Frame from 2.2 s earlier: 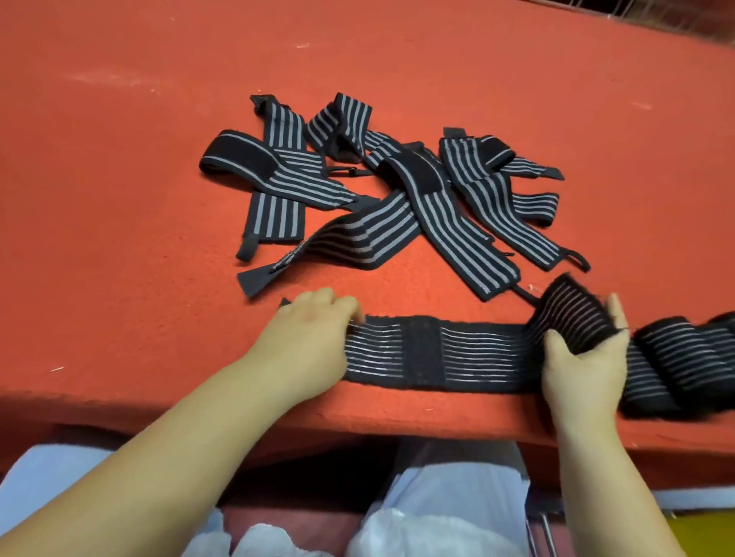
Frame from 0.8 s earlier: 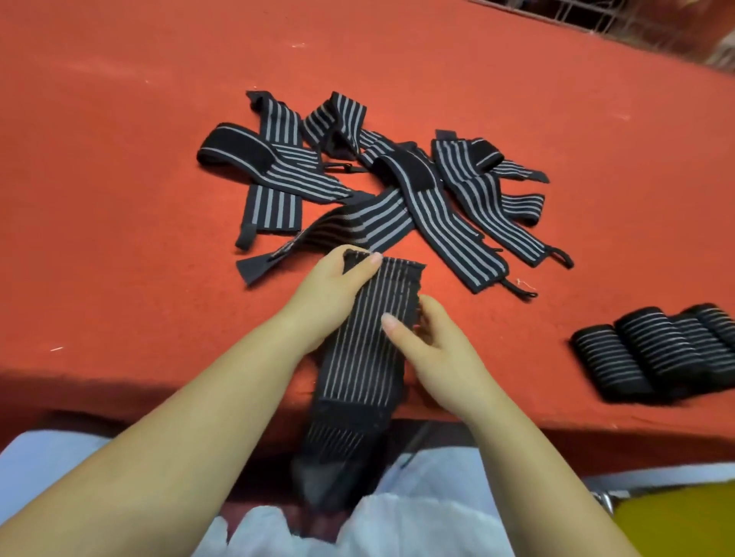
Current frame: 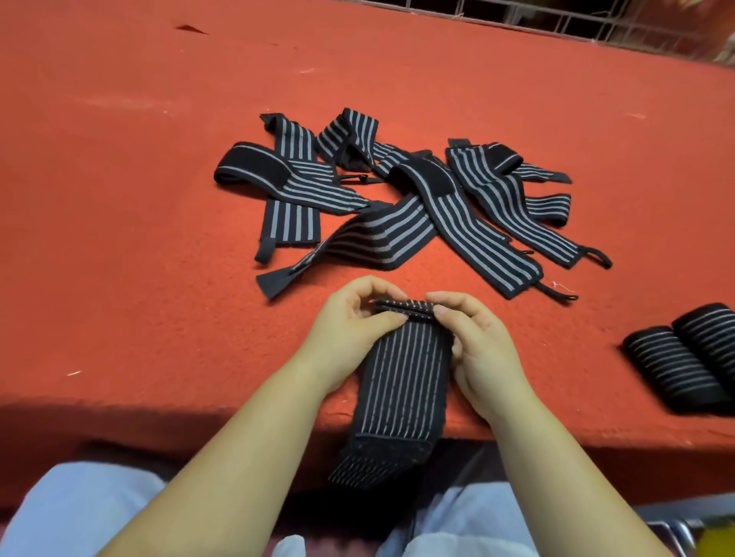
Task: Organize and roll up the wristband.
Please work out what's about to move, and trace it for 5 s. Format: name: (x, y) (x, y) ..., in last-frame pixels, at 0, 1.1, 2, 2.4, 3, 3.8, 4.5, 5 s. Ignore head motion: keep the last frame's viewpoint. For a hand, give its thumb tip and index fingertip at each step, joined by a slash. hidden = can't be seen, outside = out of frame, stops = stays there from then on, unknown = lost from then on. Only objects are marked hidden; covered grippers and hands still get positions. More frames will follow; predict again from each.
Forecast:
black wristband with thin white stripes: (402, 379) (405, 364) (402, 379) (426, 369) (445, 356) (418, 377) (420, 371) (428, 365)
left hand: (405, 318)/(407, 301) (399, 309)/(404, 289) (388, 333)/(414, 317) (405, 351)/(445, 316) (438, 343)/(454, 317) (440, 370)/(423, 315) (434, 342)/(420, 321) (429, 332)/(413, 349)
right hand: (428, 309)/(424, 301) (448, 295)/(426, 302) (444, 287)/(420, 292) (448, 282)/(400, 317) (478, 273)/(420, 325) (450, 309)/(412, 310) (461, 317)/(415, 303) (440, 341)/(443, 357)

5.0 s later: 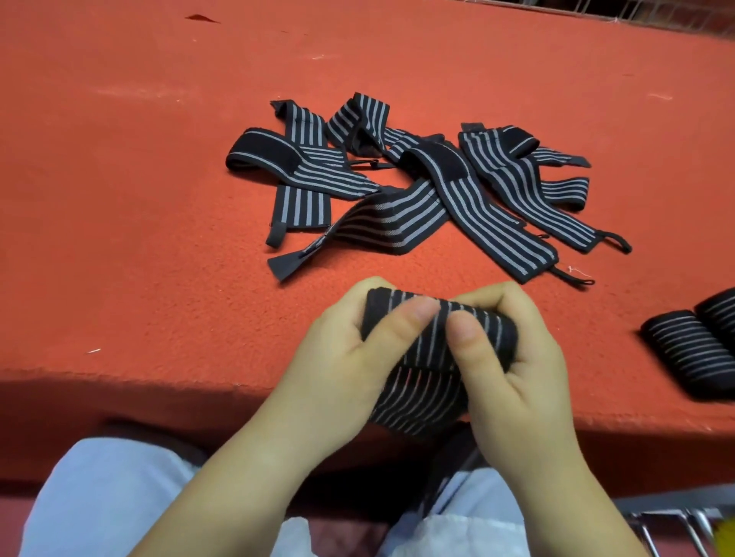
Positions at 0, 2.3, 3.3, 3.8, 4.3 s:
black wristband with thin white stripes: (436, 339) (421, 333) (430, 335) (420, 337) (404, 352)
left hand: (438, 304)/(422, 325) (449, 334)/(432, 324) (428, 297)/(447, 313) (442, 304)/(432, 299) (409, 280)/(385, 336)
right hand: (448, 313)/(452, 332) (439, 311)/(392, 320) (432, 298)/(405, 312) (437, 322)/(417, 333) (420, 329)/(409, 348)

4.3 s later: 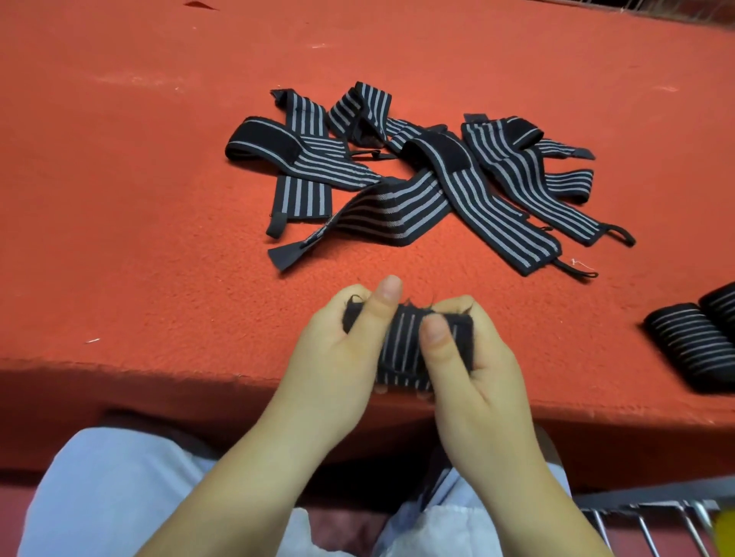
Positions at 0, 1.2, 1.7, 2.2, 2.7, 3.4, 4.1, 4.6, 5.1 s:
black wristband with thin white stripes: (408, 342) (443, 262) (515, 244) outside outside hidden hidden hidden hidden
black wristband with wide gray stripes: (393, 211) (393, 211) (393, 211) (393, 211) (393, 211) (393, 211) (368, 211) (369, 185) (434, 167)
left hand: (414, 269)/(388, 326) (458, 273)/(457, 241) (514, 226)/(516, 232) outside outside (634, 205)/(641, 198) (301, 223)/(281, 215) (317, 174)/(313, 210) (326, 197)/(328, 230)
right hand: (425, 318)/(413, 339) (445, 247)/(425, 265) (527, 221)/(555, 226) outside outside (664, 200)/(673, 207) (366, 228)/(370, 227) (359, 177)/(347, 181) (515, 92)/(491, 79)

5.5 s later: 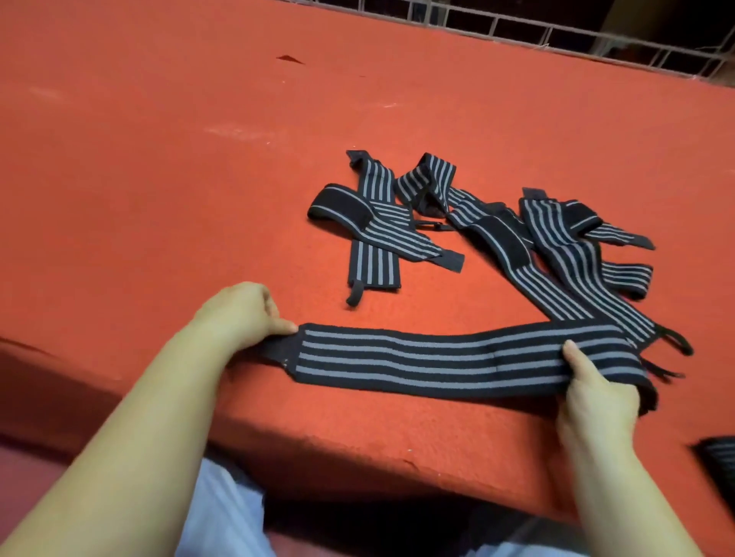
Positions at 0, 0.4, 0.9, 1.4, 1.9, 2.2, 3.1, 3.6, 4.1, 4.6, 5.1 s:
black wristband with wide gray stripes: (465, 362) (514, 373) (544, 389) (522, 393) stops
black gray-striped wristband with velcro patch: (519, 266) (519, 266) (519, 266) (519, 266) (528, 281) (550, 277) (563, 300) (559, 319) (589, 331) (547, 356) (646, 337)
left hand: (296, 327)/(274, 323) (442, 378)/(437, 341) (527, 389)/(525, 356) (536, 346)/(534, 333) (536, 306)/(532, 309) (545, 275)/(551, 281) (543, 267)/(561, 282) (542, 283)/(543, 286) (616, 351)/(620, 325) (452, 255)/(463, 253) (434, 304)/(440, 305)

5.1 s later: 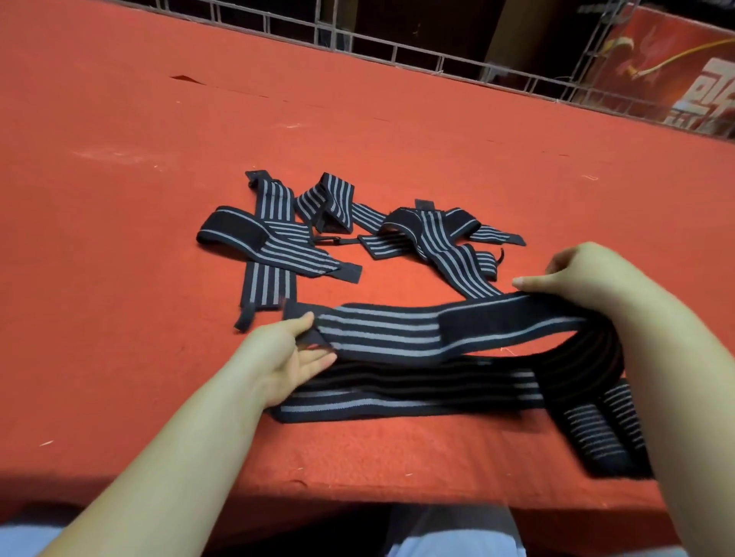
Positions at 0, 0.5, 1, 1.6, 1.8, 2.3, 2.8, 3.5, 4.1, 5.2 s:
black wristband with wide gray stripes: (408, 390) (408, 390) (408, 390) hidden hidden hidden hidden hidden hidden (367, 420)
black gray-striped wristband with velcro patch: (500, 322) (439, 380) (413, 378) (399, 376) (401, 378) (402, 379) (391, 387) (426, 386) (435, 384) (282, 385)
left hand: (318, 316)/(327, 317) (285, 341)/(301, 351) (234, 379)/(222, 389) (221, 386)/(211, 397) (222, 385)/(214, 395) (218, 380)/(210, 370) (269, 376)/(248, 382) (260, 374)/(249, 369) (426, 386)/(402, 372) (288, 356)/(266, 342)
right hand: (508, 285)/(545, 293) (301, 338)/(317, 344) (262, 351)/(281, 359) (252, 359)/(271, 364) (253, 361)/(272, 364) (252, 365)/(273, 365) (322, 377)/(351, 359) (422, 377)/(451, 363) (529, 372)/(546, 354) (371, 366)/(385, 359)

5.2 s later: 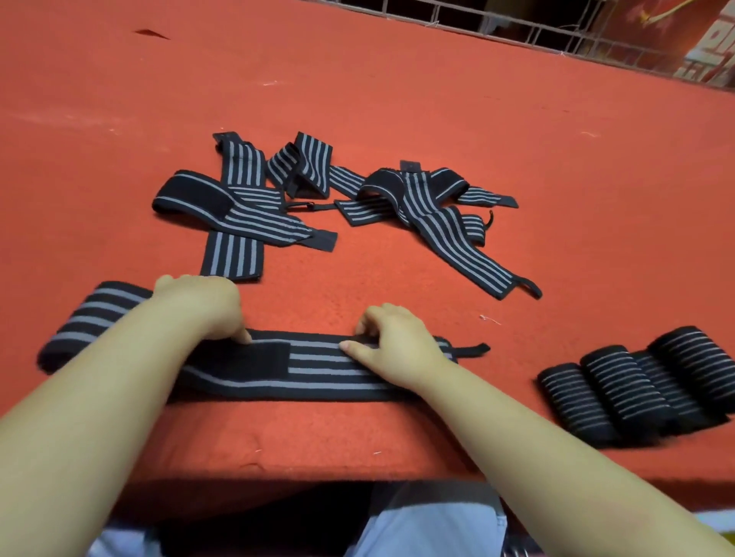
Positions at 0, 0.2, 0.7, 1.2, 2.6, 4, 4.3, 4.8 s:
black wristband with wide gray stripes: (333, 397) (324, 396) (265, 385) (310, 396) (338, 429) hidden hidden hidden
black gray-striped wristband with velcro patch: (241, 363) (247, 367) (227, 350) (192, 344) (331, 361) (375, 91) (380, 39) outside
left hand: (250, 331)/(226, 317) (291, 319)/(299, 299) (393, 368)/(387, 339) (294, 330)/(297, 318) (252, 269)/(286, 272) outside outside outside
right hand: (340, 340)/(356, 331) (351, 335)/(359, 318) (445, 370)/(480, 372) (302, 348)/(312, 328) (326, 305)/(341, 338) outside outside outside

